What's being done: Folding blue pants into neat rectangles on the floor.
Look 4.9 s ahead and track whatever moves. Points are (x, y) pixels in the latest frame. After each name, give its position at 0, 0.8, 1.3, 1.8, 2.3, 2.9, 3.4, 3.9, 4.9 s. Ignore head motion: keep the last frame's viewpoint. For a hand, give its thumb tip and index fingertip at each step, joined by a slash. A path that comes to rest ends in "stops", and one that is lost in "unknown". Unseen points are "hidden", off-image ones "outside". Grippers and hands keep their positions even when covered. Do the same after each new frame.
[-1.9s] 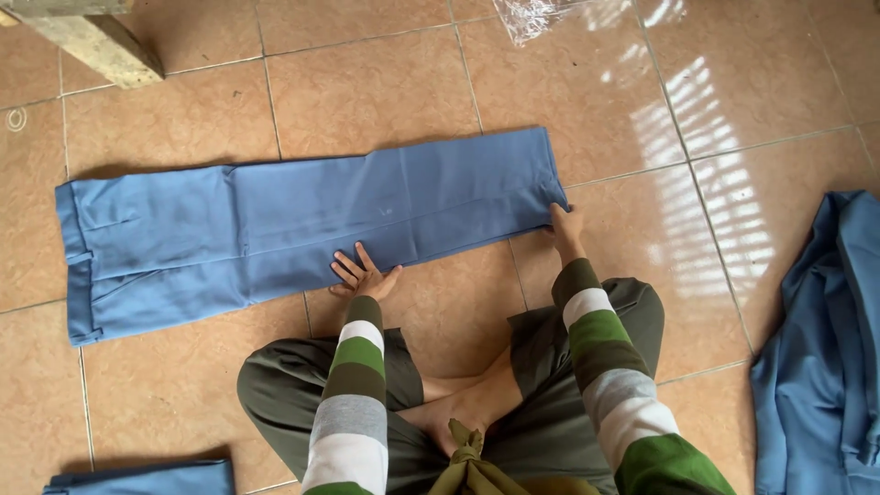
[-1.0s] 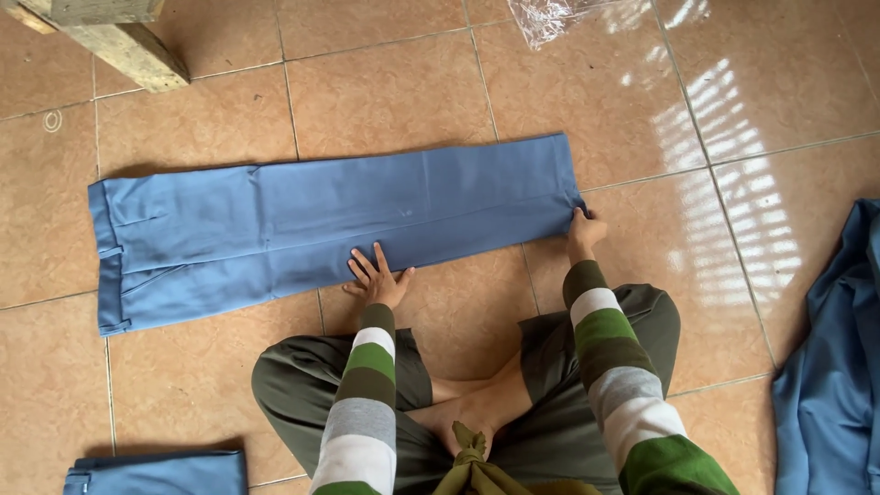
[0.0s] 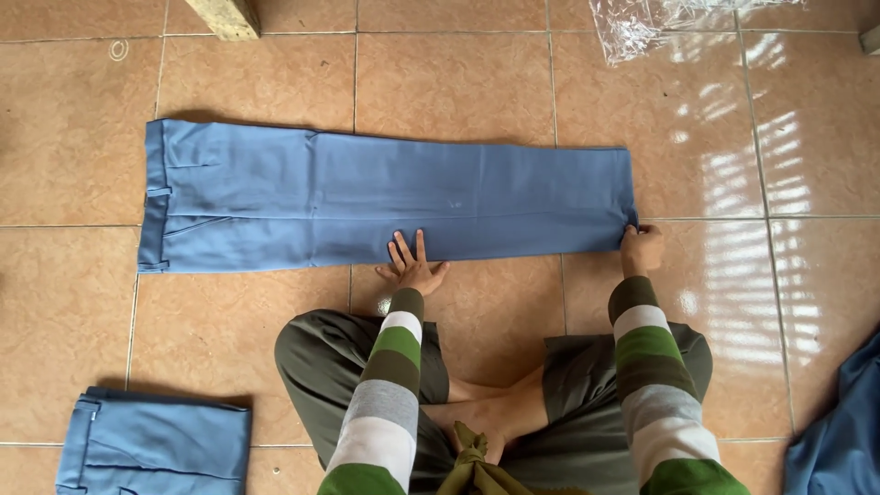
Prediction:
blue pants: (388, 199) (391, 198) (385, 197) (387, 197) (383, 200) (386, 198) (364, 198) (353, 196) (353, 202)
right hand: (631, 227)/(637, 228) (434, 233)/(436, 206) (570, 196)/(585, 175) (417, 219)/(417, 190) (571, 183)/(586, 165) (613, 214)/(632, 219) (534, 202)/(548, 202) (486, 209)/(506, 191) (487, 239)/(506, 207)

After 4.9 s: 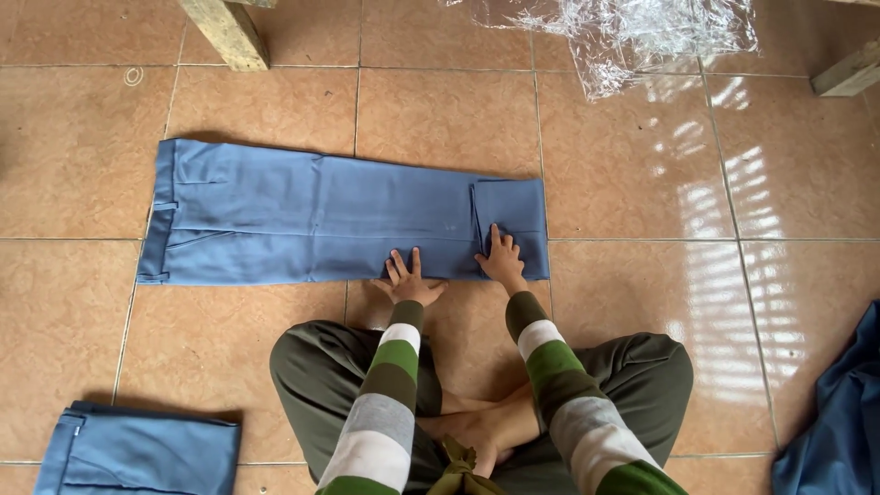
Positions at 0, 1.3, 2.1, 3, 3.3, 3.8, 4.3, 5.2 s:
blue pants: (346, 220) (416, 235) (392, 226) (385, 222) (384, 219) (384, 217) (384, 218) (425, 219)
left hand: (445, 284)/(413, 247) (423, 276)/(376, 248) (404, 260)/(379, 243) (400, 255)/(374, 239) (398, 252)/(373, 237) (396, 253)/(371, 237) (396, 252)/(370, 235) (438, 260)/(409, 233)
right hand: (477, 256)/(495, 226) (546, 251)/(552, 231) (412, 244)/(418, 221) (499, 241)/(515, 216) (457, 215)/(473, 193) (439, 217)/(445, 192) (526, 211)/(551, 201) (559, 201)/(570, 193)

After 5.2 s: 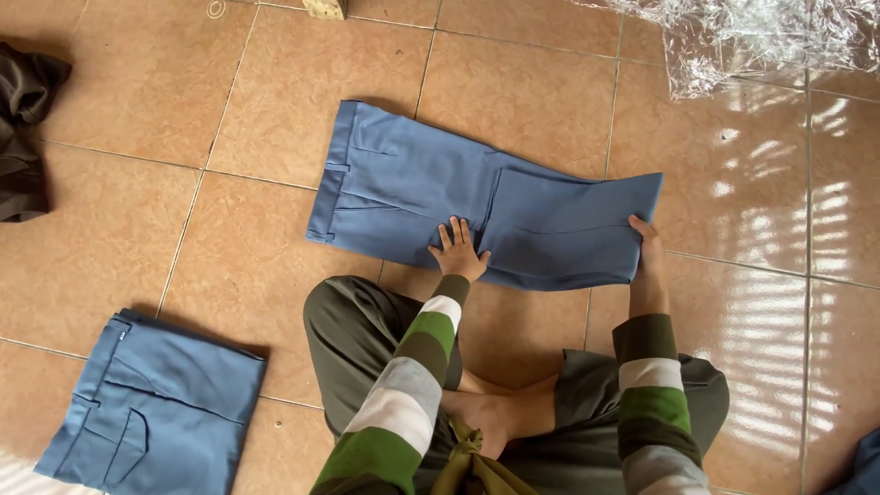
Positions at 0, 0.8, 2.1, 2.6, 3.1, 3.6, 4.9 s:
blue pants: (481, 209) (501, 204) (534, 203) (525, 205) (519, 209) (522, 207) (514, 206)
left hand: (487, 253)/(462, 220) (510, 244)/(507, 222) (460, 205)/(450, 203) (456, 197)/(442, 206) (449, 217)/(429, 189) (502, 241)/(492, 216) (488, 201)/(465, 173)
right hand: (629, 215)/(642, 208) (551, 236)/(567, 216) (506, 198)/(521, 187) (455, 209)/(462, 187) (532, 262)/(536, 221) (502, 247)/(535, 230) (542, 191)/(559, 166)

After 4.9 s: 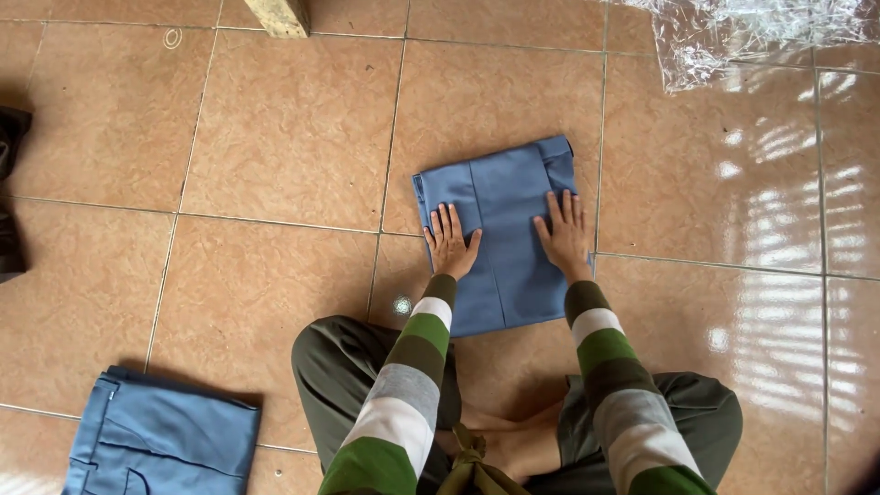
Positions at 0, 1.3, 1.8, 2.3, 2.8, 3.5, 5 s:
blue pants: (506, 237) (506, 251) (555, 262) (590, 216) (511, 243) (513, 229) (519, 210)
left hand: (478, 232)/(452, 204) (484, 245)/(456, 213) (532, 247)/(524, 243) (455, 232)/(452, 228) (466, 253)/(455, 231) (471, 229)/(437, 208) (488, 180)/(473, 156)
right hand: (535, 220)/(550, 192) (546, 251)/(578, 243) (580, 251)/(591, 237) (534, 217)/(550, 192) (480, 259)/(486, 237) (569, 242)/(600, 223) (575, 193)/(589, 169)

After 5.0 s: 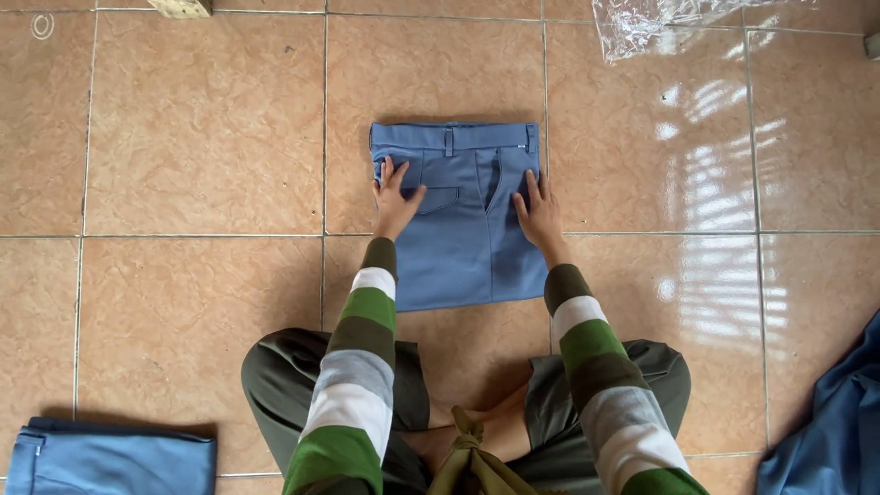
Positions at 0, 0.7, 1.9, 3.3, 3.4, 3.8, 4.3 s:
blue pants: (459, 216) (476, 236) (302, 320) outside outside outside outside
left hand: (426, 186)/(408, 160) (434, 209)/(418, 219) (208, 317)/(226, 291) outside outside outside outside
right hand: (514, 195)/(528, 169) (519, 236)/(537, 232) (378, 258)/(419, 230) (182, 471)/(180, 435) (174, 475)/(170, 447) outside outside

